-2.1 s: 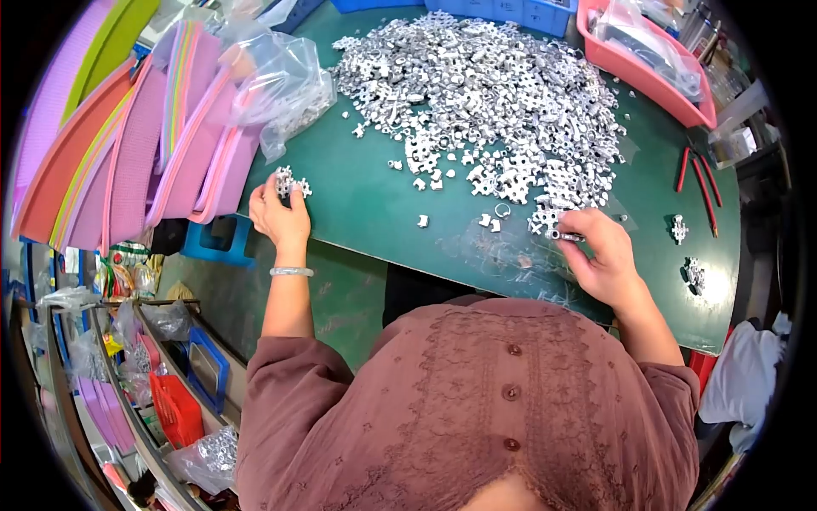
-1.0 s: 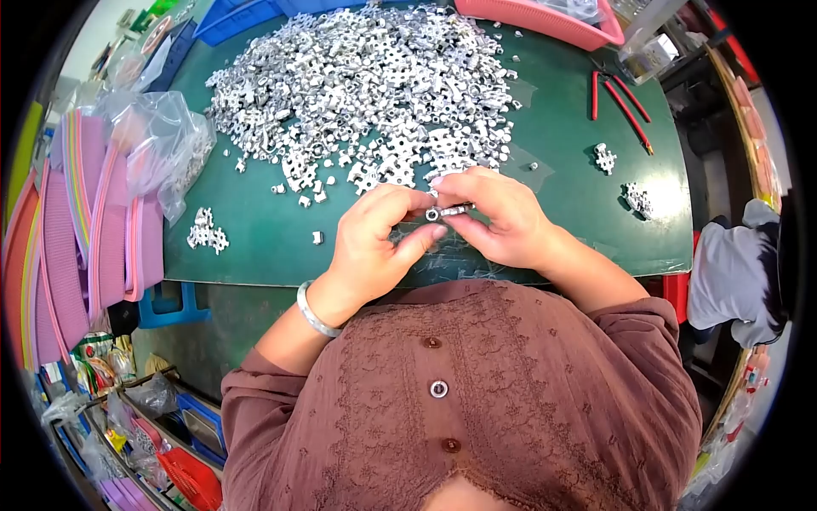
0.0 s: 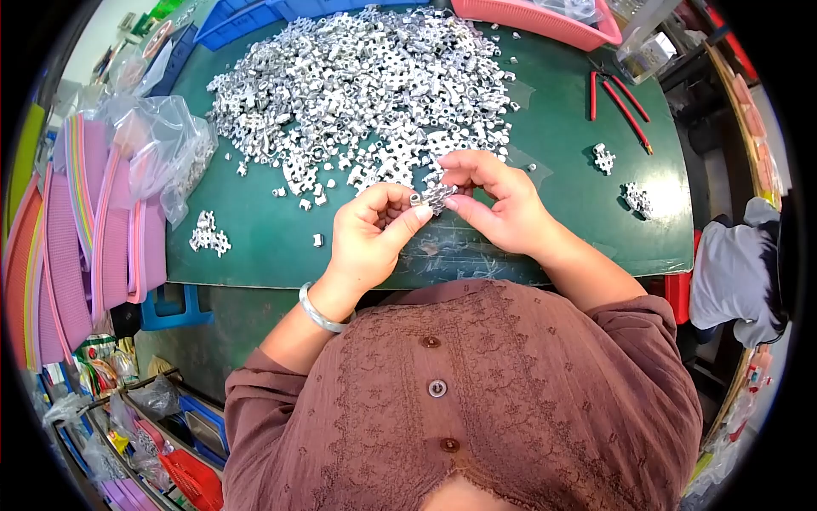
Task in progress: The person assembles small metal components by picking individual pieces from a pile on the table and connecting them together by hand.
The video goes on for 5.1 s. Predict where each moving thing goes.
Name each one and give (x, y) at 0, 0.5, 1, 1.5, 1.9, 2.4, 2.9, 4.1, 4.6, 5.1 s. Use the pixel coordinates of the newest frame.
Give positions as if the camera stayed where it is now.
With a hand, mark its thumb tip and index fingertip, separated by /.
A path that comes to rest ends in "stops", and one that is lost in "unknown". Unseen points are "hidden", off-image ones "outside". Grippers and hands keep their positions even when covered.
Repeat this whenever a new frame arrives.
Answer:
silver snowflake-shaped metal piece: (434, 197) (434, 195) (433, 197) (432, 198) (431, 201) (442, 198) (436, 202) (377, 210) (386, 210) (394, 210)
silver snowflake-shaped metal piece: hidden hidden hidden hidden hidden hidden hidden (447, 136) (441, 181) (441, 184)
left hand: (425, 213)/(418, 199) (408, 191)/(420, 192) (405, 191)/(422, 193) (406, 194)/(423, 192) (408, 194)/(425, 191) (426, 209)/(431, 194) (424, 213)/(425, 192) (407, 197)/(404, 173) (429, 201)/(425, 176) (423, 196)/(426, 175)
right hand: (452, 201)/(443, 165) (458, 184)/(443, 176) (458, 182)/(443, 179) (458, 185)/(446, 181) (458, 194)/(448, 187) (465, 192)/(450, 172) (460, 203)/(447, 172) (467, 133)/(457, 126) (468, 175)/(457, 164) (467, 176)/(461, 167)

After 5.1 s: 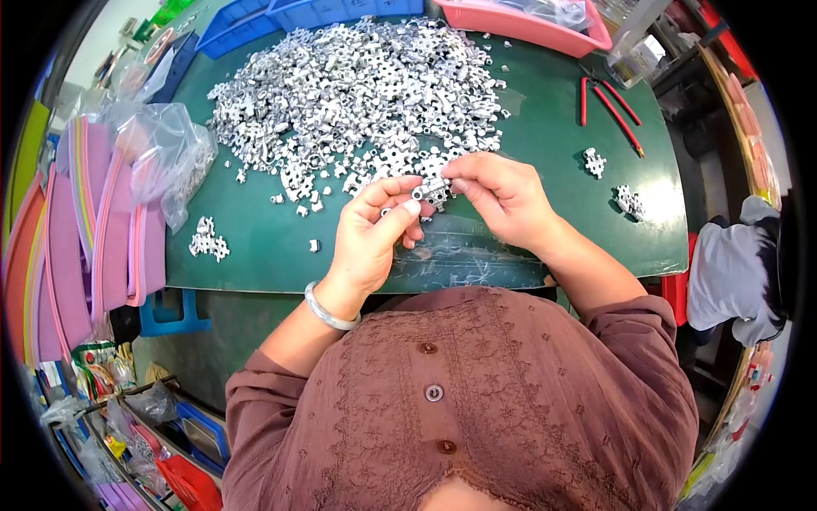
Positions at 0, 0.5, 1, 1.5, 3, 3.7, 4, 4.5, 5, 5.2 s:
silver snowflake-shaped metal piece: (387, 215) (400, 235) (403, 238) (403, 238) hidden hidden hidden hidden hidden hidden
silver snowflake-shaped metal piece: (431, 189) (433, 191) (433, 194) (433, 195) (400, 250) (380, 226) (379, 230) (382, 220) (396, 235) (401, 240)
silver snowflake-shaped metal piece: hidden hidden hidden hidden (439, 171) (435, 199) (433, 205) (432, 195) (425, 191) (421, 196)
left hand: (414, 201)/(417, 181) (405, 192)/(416, 200) (409, 194)/(419, 207) (409, 195)/(423, 211) (404, 221)/(415, 203) (419, 214)/(416, 200) (417, 217)/(416, 201) (418, 211)/(412, 183) (408, 201)/(417, 202) (406, 198)/(417, 201)
right hand: (457, 181)/(450, 173) (459, 181)/(440, 170) (454, 180)/(439, 173) (453, 180)/(438, 174) (450, 177)/(447, 164) (458, 204)/(439, 188) (457, 208)/(441, 193) (456, 203)/(444, 186) (451, 199)/(443, 169) (446, 211)/(434, 188)

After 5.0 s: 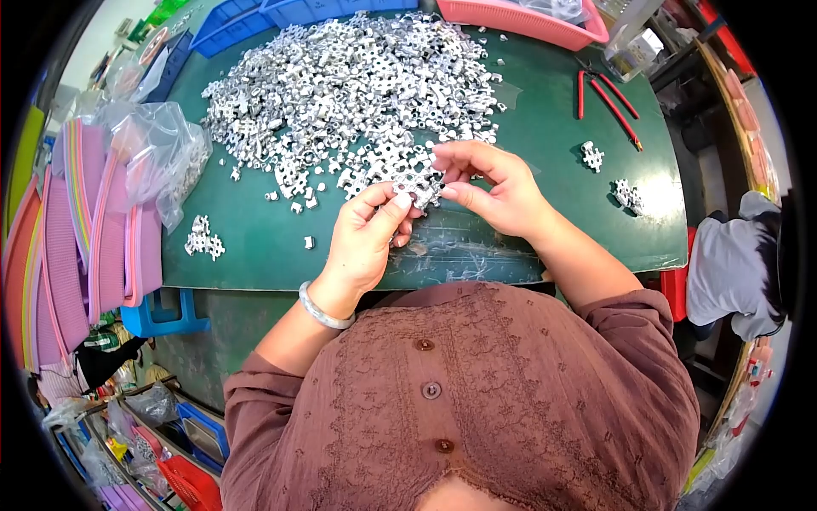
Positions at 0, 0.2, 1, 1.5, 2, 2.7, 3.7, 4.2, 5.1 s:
silver snowflake-shaped metal piece: (420, 185) (416, 190) (415, 185) (381, 207) (373, 230) (384, 217) hidden hidden hidden
silver snowflake-shaped metal piece: hidden hidden hidden (432, 172) (440, 184) (431, 189) (427, 179) stops
left hand: (403, 195)/(412, 197) (401, 193)/(412, 196) (391, 181)/(419, 168) (359, 177)/(387, 182) (376, 194)/(384, 186) (422, 209)/(419, 198) (398, 187)/(403, 186) (398, 179)/(401, 182) (398, 182)/(408, 168)
right hand: (446, 193)/(437, 163) (441, 205)/(429, 182) (441, 205)/(436, 192) (450, 179)/(443, 160) (447, 196)/(443, 174) (450, 191)/(439, 169) (450, 179)/(442, 168) (451, 174)/(439, 177) (444, 202)/(438, 179)

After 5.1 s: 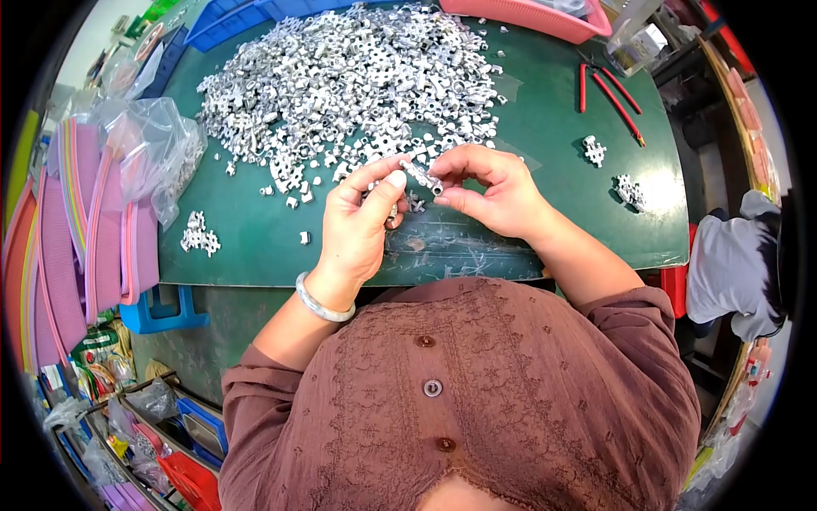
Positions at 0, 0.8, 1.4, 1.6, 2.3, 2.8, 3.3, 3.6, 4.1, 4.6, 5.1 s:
silver snowflake-shaped metal piece: (421, 176) (421, 180) (419, 178) (420, 179) (355, 252) (309, 329) (309, 348) (312, 341) (346, 300) (391, 271) (424, 259)
left hand: (394, 176)/(405, 162) (402, 182)/(406, 164) (399, 184)/(398, 165) (403, 187)/(393, 169) (330, 260)/(327, 248) (297, 338)/(290, 326) (296, 355)/(290, 345) (299, 348)/(292, 334) (328, 314)/(317, 296) (377, 293)/(361, 273) (400, 268)/(402, 279)
right hand: (442, 196)/(436, 173) (441, 200)/(437, 175) (443, 191)/(447, 172) (447, 187)/(452, 171) (387, 258)/(390, 248) (334, 333)/(335, 323) (333, 348)/(330, 344) (339, 346)/(339, 338) (380, 300)/(376, 291) (427, 270)/(414, 263) (446, 256)/(450, 249)

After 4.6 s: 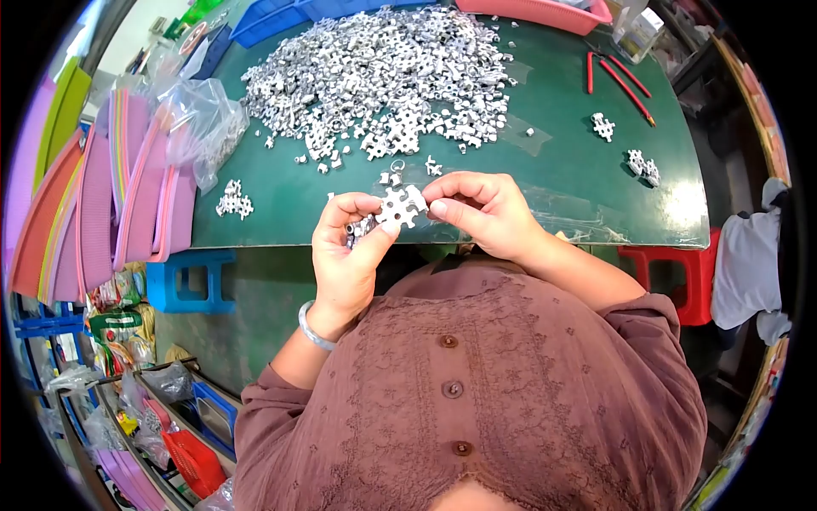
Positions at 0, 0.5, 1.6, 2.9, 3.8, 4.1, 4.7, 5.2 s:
silver snowflake-shaped metal piece: (402, 206) (433, 197) (434, 191) (440, 162) (401, 181) (386, 194) hidden hidden
left hand: (388, 226)/(375, 205) (412, 208)/(411, 208) (412, 205)/(414, 203) (419, 175)/(419, 159) (378, 162)/(414, 158) (371, 171)/(389, 165) (387, 179)/(383, 176) (400, 183)/(396, 173)
right hand: (435, 207)/(424, 202) (455, 198)/(456, 188) (452, 192)/(451, 181) (455, 170)/(451, 159) (434, 173)/(430, 165) (414, 155)/(415, 133) (429, 150)/(419, 138) (439, 165)/(428, 151)

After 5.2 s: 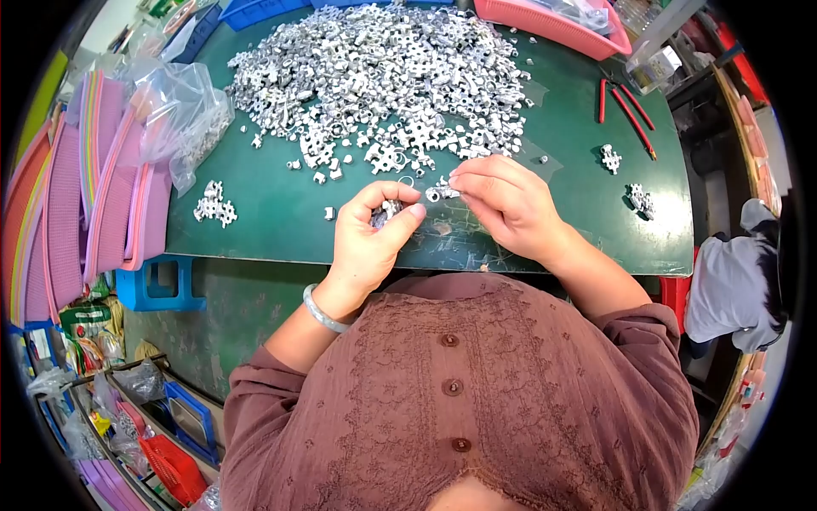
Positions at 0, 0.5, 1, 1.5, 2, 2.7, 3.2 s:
silver snowflake-shaped metal piece: (442, 192) (447, 191) (455, 188) (456, 195) (447, 200) (450, 204) (444, 212)
left hand: (418, 210)/(414, 198) (419, 206)/(421, 191) (416, 199)/(428, 189) (422, 200)/(432, 198) (427, 203)/(437, 211) (416, 199)/(430, 204) (429, 216)/(438, 209)
right hand: (465, 197)/(458, 183) (468, 196)/(463, 182) (474, 182)/(462, 179) (473, 181)/(460, 186) (470, 199)/(458, 189) (472, 208)/(456, 168) (462, 216)/(445, 182)

